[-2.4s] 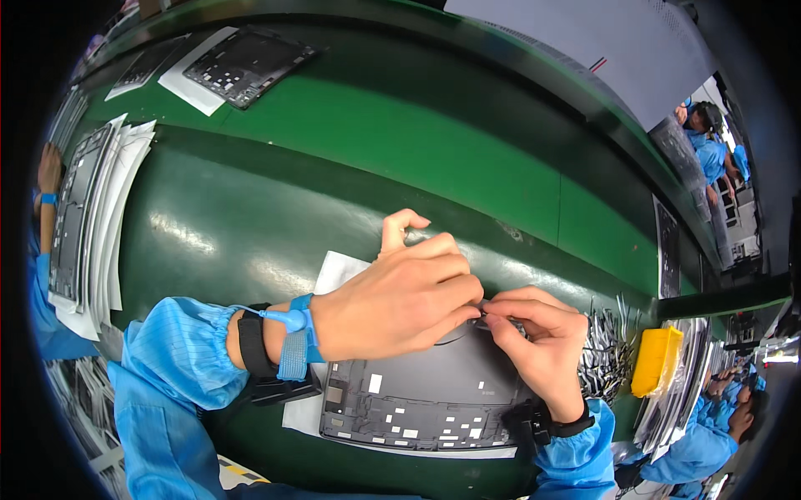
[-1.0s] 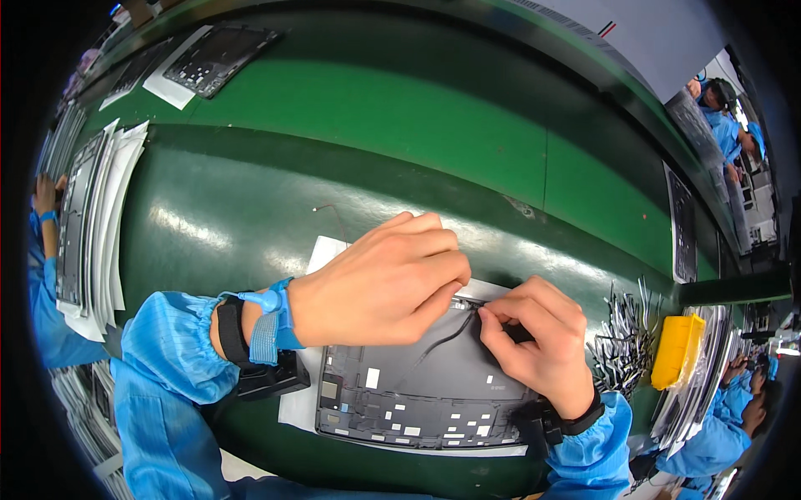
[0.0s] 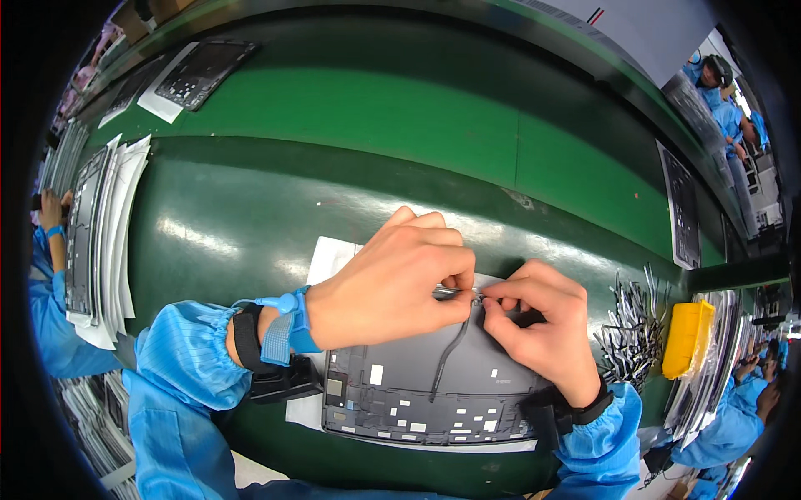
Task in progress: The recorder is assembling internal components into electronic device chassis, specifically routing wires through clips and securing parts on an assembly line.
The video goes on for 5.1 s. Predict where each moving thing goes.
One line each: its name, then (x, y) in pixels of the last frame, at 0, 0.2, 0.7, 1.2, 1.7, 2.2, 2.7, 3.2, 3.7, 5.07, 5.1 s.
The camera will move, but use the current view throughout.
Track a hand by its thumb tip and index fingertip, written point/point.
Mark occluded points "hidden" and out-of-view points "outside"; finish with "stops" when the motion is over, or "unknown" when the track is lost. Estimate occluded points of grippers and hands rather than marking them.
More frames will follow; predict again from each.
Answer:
dark tablet chassis on white sheet: (428, 362) (428, 362) (428, 362) (428, 362) (428, 362) (428, 362) (428, 362) (428, 362) (445, 357) (373, 65) (373, 65)
dark tablet chassis on white sheet: (682, 206) (682, 206) (682, 206) (682, 206) (682, 206) (682, 206) (682, 206) (682, 206) (682, 206) (665, 198) (663, 200)
thin black flex cable: (448, 350) (448, 348) (450, 346) (464, 350) (460, 352) (463, 353) (453, 350) (455, 349) (450, 331) hidden hidden
left hand: (457, 299)/(450, 293) (454, 301)/(448, 295) (449, 301)/(449, 297) (459, 304)/(456, 297) (455, 303)/(452, 296) (451, 303)/(449, 301) (451, 299)/(448, 300) (453, 310)/(446, 301) (325, 350)/(305, 358) (614, 174)/(598, 180) (615, 174)/(599, 181)
right hand: (492, 305)/(492, 292) (488, 304)/(488, 292) (490, 307)/(496, 299) (489, 306)/(496, 301) (490, 304)/(494, 299) (487, 307)/(500, 305) (484, 305)/(500, 312) (510, 313)/(515, 300) (557, 443)/(558, 432) (636, 406)/(632, 407) (638, 406)/(634, 407)

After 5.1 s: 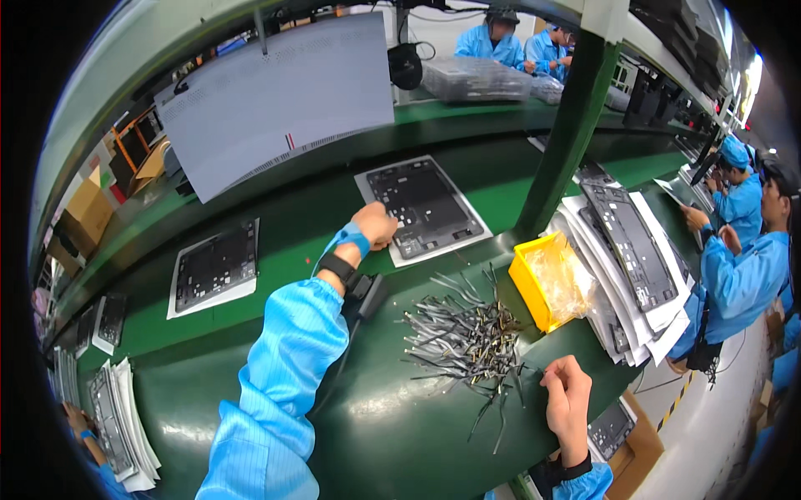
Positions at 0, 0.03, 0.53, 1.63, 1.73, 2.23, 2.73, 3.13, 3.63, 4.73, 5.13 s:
dark tablet chassis on white sheet: (419, 206) (421, 207) (293, 292) (327, 440) stops
thin black flex cable: hidden hidden (538, 332) (332, 429) (330, 426) (329, 405) (332, 416) (334, 413) (327, 415) (323, 427) (323, 427)
left hand: (393, 217)/(385, 233) (394, 217)/(387, 233) (243, 310)/(246, 300) (311, 451)/(304, 438) (308, 446)/(308, 443) (302, 417)/(290, 409) (293, 418)/(289, 403) (297, 428)/(299, 407) (301, 412)/(294, 401) (283, 447)/(271, 431) outside/(255, 487)
right hand: (549, 373)/(547, 376) (552, 372)/(549, 374) (556, 337)/(559, 336) (317, 431)/(314, 424) (317, 433)/(310, 426) (325, 406)/(316, 402) (330, 399)/(321, 395) (328, 401)/(324, 400) (318, 398)/(316, 394) (413, 424)/(419, 423) (447, 408)/(454, 410)

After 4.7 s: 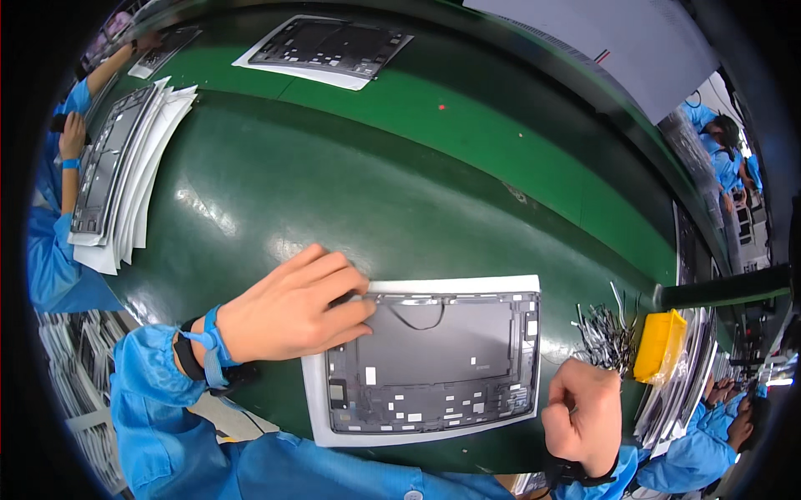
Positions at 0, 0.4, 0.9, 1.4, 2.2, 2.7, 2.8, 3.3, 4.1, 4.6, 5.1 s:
dark tablet chassis on white sheet: (432, 360) (432, 360) (420, 326) (471, 112) (495, 104) stops
dark tablet chassis on white sheet: hidden hidden hidden (698, 372) (698, 372) (699, 370) (702, 375) (659, 378) (457, 317) (482, 326) (514, 338)
thin black flex cable: (422, 327) (422, 327) (420, 287) hidden hidden hidden hidden hidden hidden hidden hidden
left hand: (355, 334)/(363, 309) (287, 419)/(275, 368) (326, 265)/(319, 277) (450, 56)/(446, 59) (664, 411)/(654, 406) (678, 391)/(670, 392) (683, 392)/(678, 398) (694, 327)/(681, 320) (353, 316)/(325, 319) (495, 268)/(489, 257) (465, 295)/(468, 280)
right hand: (553, 401)/(559, 403) (549, 393)/(550, 398) (504, 390)/(510, 394) (536, 412)/(540, 410) (673, 416)/(662, 421) (664, 408)/(649, 407) (672, 423)/(659, 411) (638, 450)/(652, 424) (617, 390)/(622, 384) (658, 396)/(660, 395) (611, 305)/(615, 295)

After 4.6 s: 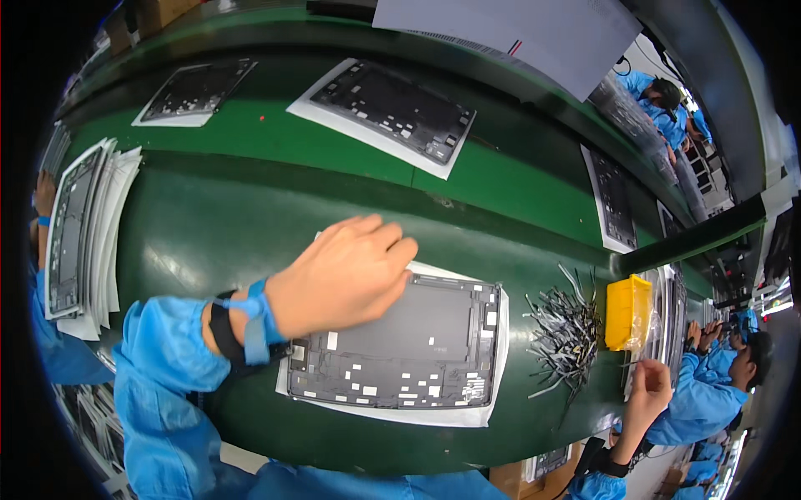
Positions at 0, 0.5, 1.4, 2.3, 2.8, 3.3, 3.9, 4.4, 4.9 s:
dark tablet chassis on white sheet: (394, 340) (437, 355) stops
thin black flex cable: hidden hidden (445, 295) (425, 339) (436, 334) (460, 336) (448, 338) stops
left hand: (398, 278)/(386, 267) (379, 310)/(376, 294) (437, 297)/(438, 287) (440, 305)/(442, 293) (447, 303)/(451, 293) (442, 314)/(452, 299) (433, 310)/(446, 298) (426, 316)/(451, 303) (448, 309)/(446, 301)
right hand: (637, 365)/(639, 363) (540, 290)/(543, 278) (450, 301)/(451, 294) (471, 307)/(476, 301) (473, 304)/(480, 298) (478, 307)/(485, 303) (470, 306)/(478, 302) (472, 306)/(476, 294) (471, 304)/(483, 304)

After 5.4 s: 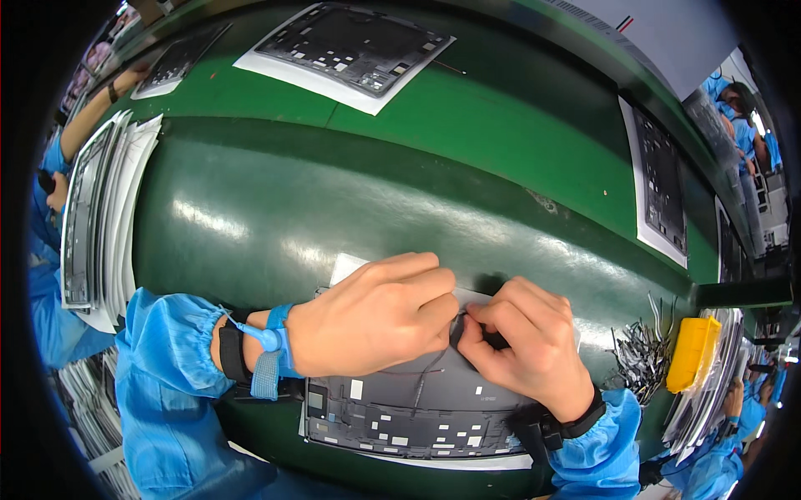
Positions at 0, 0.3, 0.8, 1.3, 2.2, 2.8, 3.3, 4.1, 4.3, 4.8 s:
dark tablet chassis on white sheet: (419, 379) (419, 379) (419, 379) (426, 363) (438, 76) stops
dark tablet chassis on white sheet: (658, 179) (658, 179) (658, 179) (658, 179) (655, 179) (643, 180) (419, 336) (464, 413) (442, 412) (434, 412)
thin black flex cable: (432, 365) (434, 367) (440, 363) (440, 348) hidden hidden hidden hidden hidden hidden
thin black flex cable: hidden hidden hidden hidden hidden hidden hidden (488, 431) (467, 400) (487, 399)
left hand: (431, 325)/(425, 319) (439, 326)/(434, 320) (278, 379)/(278, 356) (318, 286)/(334, 284) (592, 149)/(549, 146) (560, 126)/(558, 107) (326, 398)/(333, 387) (456, 320)/(471, 298) (455, 342)/(441, 316) (471, 358)/(449, 344)
right hand: (476, 320)/(491, 326) (474, 323)/(494, 329) (580, 426)/(594, 409) (530, 434)/(548, 418) (568, 447)/(571, 446) (665, 385)/(666, 378) (666, 332)/(668, 321) (530, 414)/(527, 397) (498, 377)/(497, 363) (498, 370)/(496, 361)

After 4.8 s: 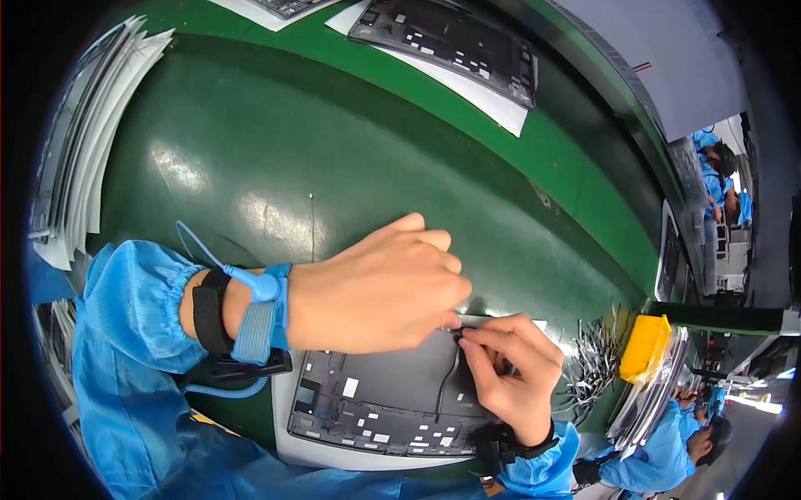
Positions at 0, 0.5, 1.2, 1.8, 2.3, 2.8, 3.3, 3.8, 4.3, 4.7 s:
dark tablet chassis on white sheet: (400, 385) (400, 385) (400, 385) (400, 385) (400, 385) (400, 385) (400, 385) (400, 385) (411, 373) (402, 374)
thin black flex cable: (448, 372) (446, 368) (421, 368) (417, 366) (414, 369) (413, 372) (411, 372) (424, 360) (409, 352) (420, 358)
left hand: (442, 327)/(421, 310) (432, 313)/(430, 304) (400, 326)/(432, 317) (401, 339)/(442, 328) (427, 327)/(429, 319) (428, 330)/(429, 319) (430, 326)/(434, 321) (250, 342)/(224, 348) (294, 366)/(260, 379) (303, 379)/(265, 388)
right hand: (466, 343)/(467, 333) (469, 336)/(473, 329) (461, 335)/(476, 331) (458, 328)/(471, 328) (460, 334)/(472, 334) (461, 329)/(472, 327) (465, 331)/(474, 329) (542, 406)/(549, 399) (479, 357)/(491, 341) (453, 327)/(457, 310)

